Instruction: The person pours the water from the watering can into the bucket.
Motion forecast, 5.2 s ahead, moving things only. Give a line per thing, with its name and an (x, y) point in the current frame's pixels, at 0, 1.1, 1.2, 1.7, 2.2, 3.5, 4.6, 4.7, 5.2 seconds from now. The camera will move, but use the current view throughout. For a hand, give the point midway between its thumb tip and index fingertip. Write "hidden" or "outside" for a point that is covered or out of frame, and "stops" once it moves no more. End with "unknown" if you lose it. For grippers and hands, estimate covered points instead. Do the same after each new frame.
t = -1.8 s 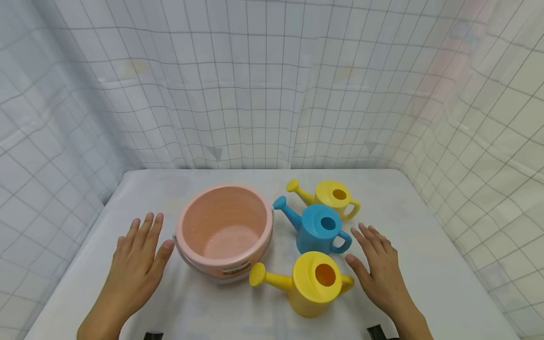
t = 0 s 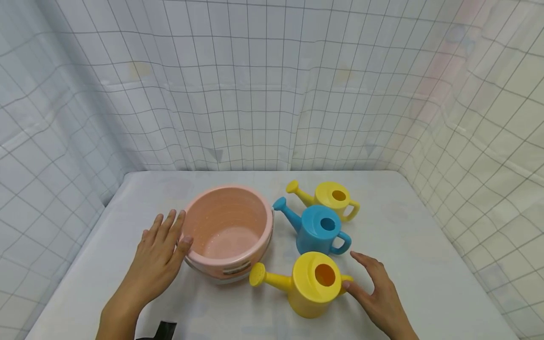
yellow plastic watering can: (314, 284) (314, 284) (314, 284) (314, 284) (314, 284) (315, 286) (326, 286) (328, 285) (337, 272)
right hand: (336, 265) (331, 277) (330, 277) (329, 276) (330, 276) (331, 281) (347, 277) (348, 275) (359, 263)

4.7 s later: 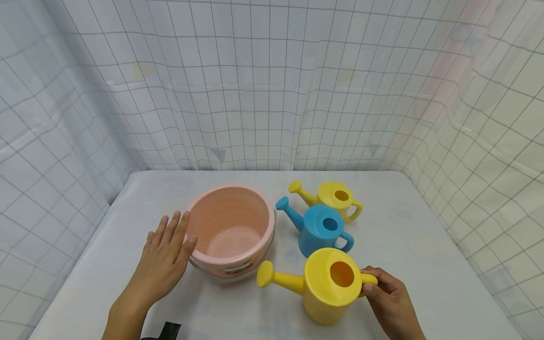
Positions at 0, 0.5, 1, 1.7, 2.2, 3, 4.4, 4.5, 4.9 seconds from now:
yellow plastic watering can: (330, 285) (339, 271) (333, 248) (319, 220) (311, 212) (303, 203) (297, 194) stops
right hand: (351, 276) (361, 263) (357, 242) (342, 212) (333, 201) (318, 188) (302, 176) stops

